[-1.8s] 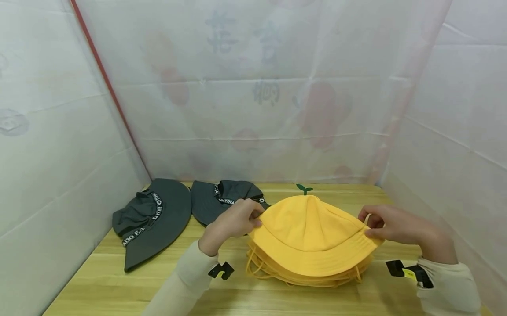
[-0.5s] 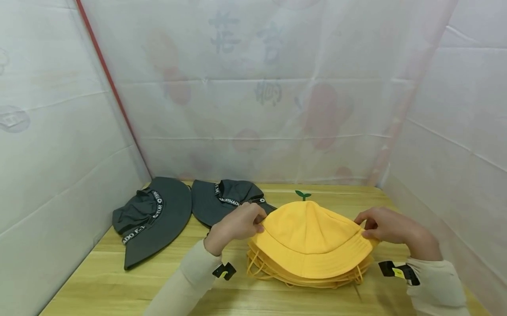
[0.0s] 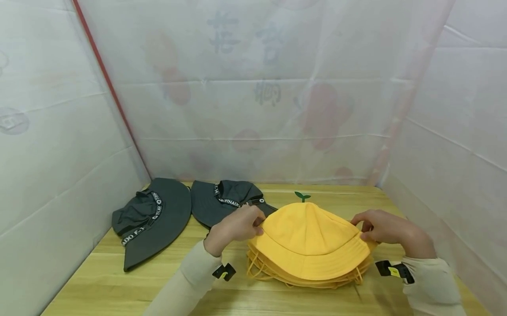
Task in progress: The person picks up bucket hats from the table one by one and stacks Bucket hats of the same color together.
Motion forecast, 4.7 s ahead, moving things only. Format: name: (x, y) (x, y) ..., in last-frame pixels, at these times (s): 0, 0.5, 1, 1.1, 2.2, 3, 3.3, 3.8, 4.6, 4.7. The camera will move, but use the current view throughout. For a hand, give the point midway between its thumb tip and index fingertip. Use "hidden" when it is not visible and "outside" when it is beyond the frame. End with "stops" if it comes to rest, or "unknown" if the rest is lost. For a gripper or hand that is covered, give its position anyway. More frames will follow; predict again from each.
left hand: (263, 234) (269, 230) (280, 231) (283, 235) (283, 247) stops
right hand: (362, 233) (359, 232) (339, 229) (332, 234) (329, 243) stops

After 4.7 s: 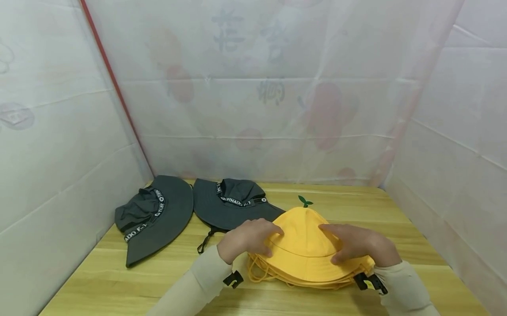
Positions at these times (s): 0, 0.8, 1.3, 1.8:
left hand: (282, 250) (280, 248) (253, 224) unknown

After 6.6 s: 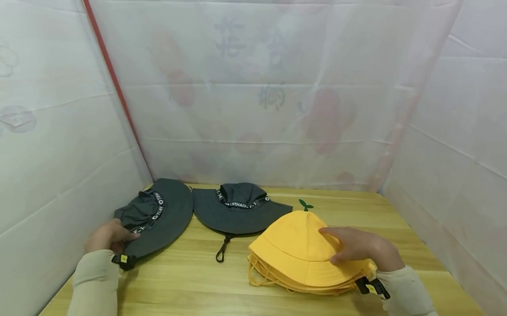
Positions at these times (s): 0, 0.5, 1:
left hand: (127, 235) (125, 233) (124, 220)

